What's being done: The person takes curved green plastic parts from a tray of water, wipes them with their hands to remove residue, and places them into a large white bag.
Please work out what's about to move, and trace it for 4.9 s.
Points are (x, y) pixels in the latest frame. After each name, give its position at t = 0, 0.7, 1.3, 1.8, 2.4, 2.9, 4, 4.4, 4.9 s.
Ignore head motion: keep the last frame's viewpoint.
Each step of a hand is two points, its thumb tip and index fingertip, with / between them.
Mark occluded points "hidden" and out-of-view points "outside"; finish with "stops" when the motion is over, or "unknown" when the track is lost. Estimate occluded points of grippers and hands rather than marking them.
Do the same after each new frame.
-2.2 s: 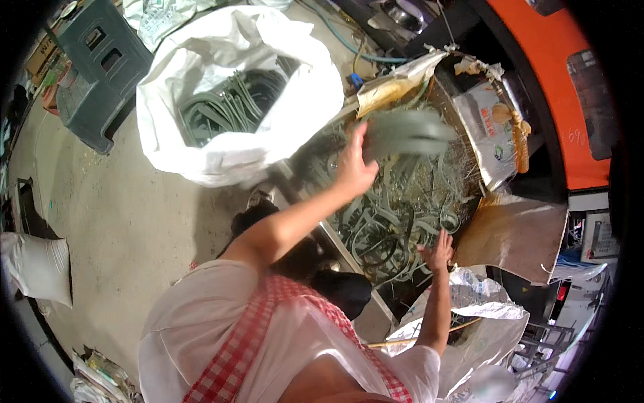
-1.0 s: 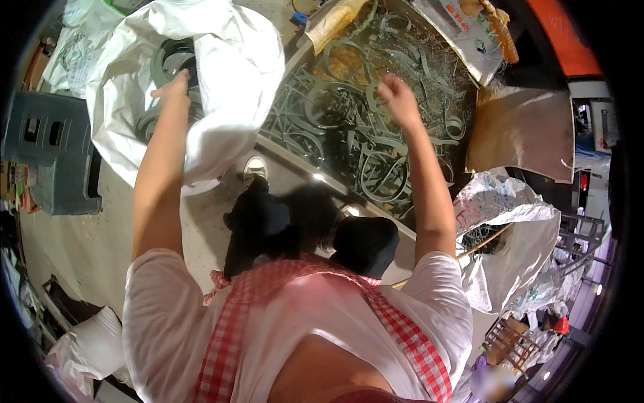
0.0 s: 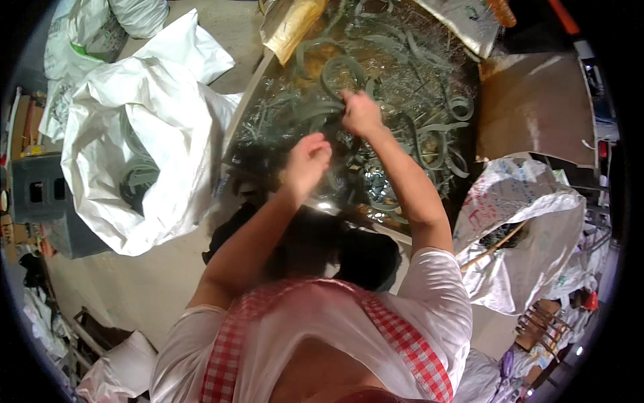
bunch of curved green plastic strips: (330, 99) (330, 109) (350, 108) (354, 128) (331, 128) (357, 144) (374, 85) (356, 84) (353, 79)
left hand: (328, 148)/(321, 136) (348, 129)/(345, 117) (340, 129)/(340, 120) (367, 171)/(371, 160) (340, 135)/(343, 128) (368, 196)/(377, 178) (345, 138)/(309, 75) (326, 129)/(314, 93) (324, 113)/(283, 69)
right hand: (346, 114)/(341, 95) (343, 169)/(358, 114) (383, 132)/(385, 125) (385, 148)/(376, 137) (352, 167)/(355, 134) (381, 147)/(374, 134) (411, 70)/(415, 53) (399, 119)/(401, 65) (396, 109)/(378, 93)

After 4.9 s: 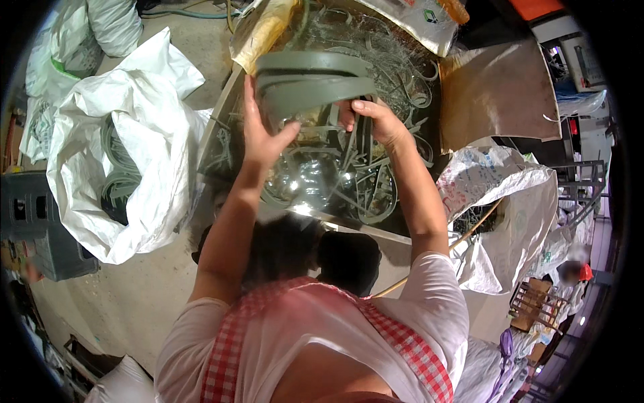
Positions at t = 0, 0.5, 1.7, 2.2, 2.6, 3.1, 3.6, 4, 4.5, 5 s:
bunch of curved green plastic strips: (314, 83) (290, 70) (206, 70) (337, 174) (353, 175) (297, 95) (323, 116) (322, 114) (336, 136) (332, 132)
left hand: (290, 115)/(253, 78) (270, 119)/(241, 85) (214, 108)/(194, 98) (301, 153)/(318, 130) (321, 151)/(331, 129) (272, 122)/(254, 110) (320, 143)/(306, 120) (330, 156)/(315, 118) (312, 177)/(335, 142) (314, 160)/(336, 133)
right hand: (354, 106)/(338, 94) (340, 88)/(336, 51) (388, 145)/(385, 147) (414, 103)/(422, 96) (344, 133)/(355, 109) (443, 120)/(437, 109) (359, 109)/(358, 91) (340, 110)/(353, 91) (349, 139)/(355, 108) (339, 121)/(340, 116)

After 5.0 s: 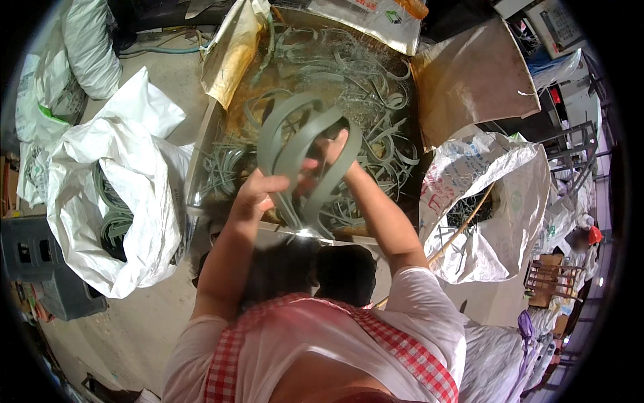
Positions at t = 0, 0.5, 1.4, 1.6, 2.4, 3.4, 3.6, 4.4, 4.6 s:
bunch of curved green plastic strips: (305, 151) (305, 144) (288, 108) (283, 105) (270, 95) (237, 105) (260, 92) (57, 209) (49, 206)
thin green plastic scrap strip: hidden hidden (343, 228) (349, 206) (340, 214) (444, 188) hidden hidden hidden
left hand: (285, 182)/(305, 153) (257, 194)/(284, 172) (271, 152)/(263, 139) (276, 151)/(270, 145) (267, 144)/(259, 131) (238, 149)/(235, 143) (251, 154)/(228, 140) (61, 233)/(54, 227) (49, 231)/(46, 226)
right hand: (313, 140)/(314, 134) (334, 160)/(319, 135) (381, 126)/(344, 116) (377, 135)/(321, 119) (363, 159)/(321, 151) (458, 171)/(457, 169) (490, 184)/(519, 188) (89, 194)/(78, 138) (113, 239)/(91, 176)

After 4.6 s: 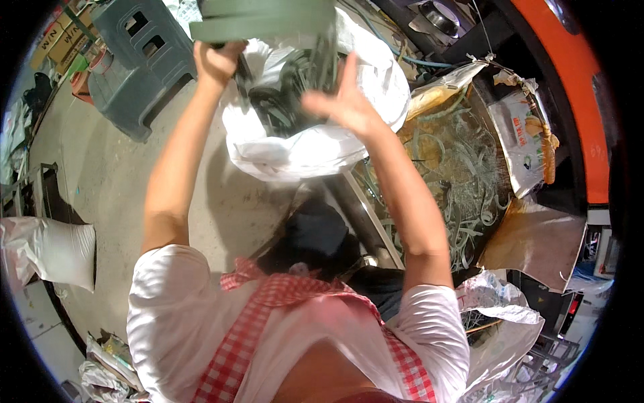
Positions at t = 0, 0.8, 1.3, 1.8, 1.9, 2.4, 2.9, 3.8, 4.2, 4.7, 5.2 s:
bunch of curved green plastic strips: (267, 22) (285, 82) hidden hidden hidden hidden hidden hidden hidden hidden hidden
bunch of curved green plastic strips: hidden (418, 174) (400, 172) (383, 154) (394, 151) (473, 185) (467, 193) (451, 184) (442, 198) (457, 194) (441, 166)
left hand: (239, 34)/(239, 29) (278, 100)/(296, 90) (375, 181)/(374, 177) (366, 161)/(361, 160) (378, 161)/(370, 160) (418, 167)/(410, 151) (448, 190)/(443, 184) (433, 156)/(437, 164) (429, 176)/(425, 169) (424, 173)/(436, 173) (433, 188)/(435, 172)
right hand: (310, 114)/(345, 62) (319, 186)/(328, 162) (379, 204)/(379, 199) (387, 146)/(367, 143) (404, 149)/(392, 144) (464, 179)/(465, 175) (434, 208)/(439, 196) (432, 199)/(442, 194) (458, 198)/(453, 199) (443, 195)/(441, 188) (477, 181)/(470, 187)

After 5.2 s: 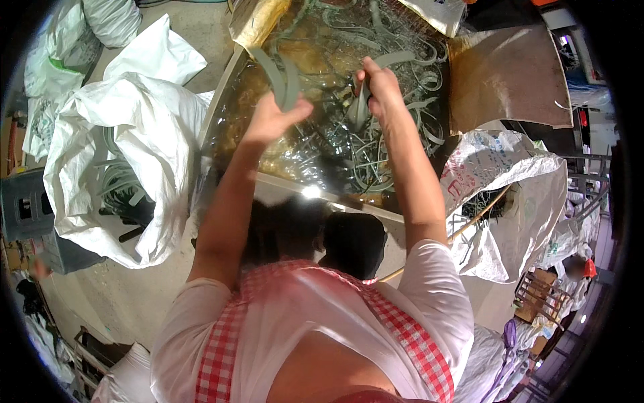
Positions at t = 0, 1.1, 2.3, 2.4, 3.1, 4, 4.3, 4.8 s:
bunch of curved green plastic strips: (284, 86) (218, 72) (325, 90) (326, 87) (293, 116) (303, 91) (312, 109) (331, 120)
left hand: (306, 110)/(299, 90) (258, 91)/(243, 80) (310, 112)/(302, 91) (308, 111)/(301, 92) (301, 101)/(311, 99) (324, 123)/(328, 101) (327, 136)/(337, 108) (324, 160)/(351, 120)
right hand: (367, 56)/(363, 69) (275, 104)/(276, 107) (414, 118)/(390, 91) (417, 109)/(395, 88) (377, 118)/(379, 101) (358, 114)/(346, 108) (350, 91)/(329, 63) (340, 82)/(334, 56)

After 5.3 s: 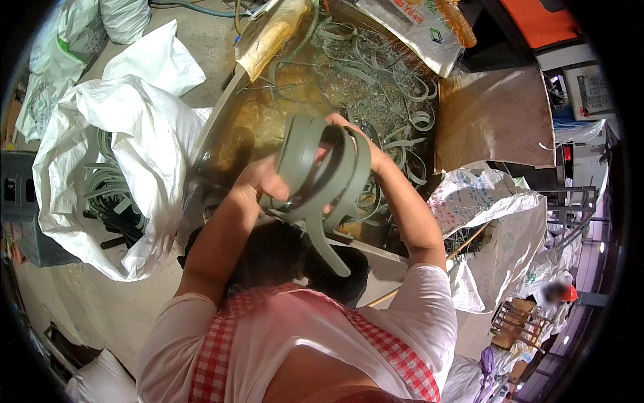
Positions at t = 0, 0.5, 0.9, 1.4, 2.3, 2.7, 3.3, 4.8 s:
bunch of curved green plastic strips: (317, 171) (309, 174) (313, 149) (321, 94) (298, 86) (258, 72) (206, 89) (106, 216)
left hand: (286, 191)/(331, 160) (278, 171)/(323, 152) (270, 109)/(287, 115) (302, 143)/(270, 89) (282, 136)/(274, 121) (238, 119)/(210, 92) (177, 168)/(122, 98) (257, 165)/(254, 143)
right hand: (328, 154)/(321, 125) (320, 162)/(311, 141) (330, 142)/(326, 133) (347, 127)/(349, 111) (356, 142)/(316, 136) (461, 184)/(460, 183) (274, 131)/(282, 104) (316, 165)/(321, 159)

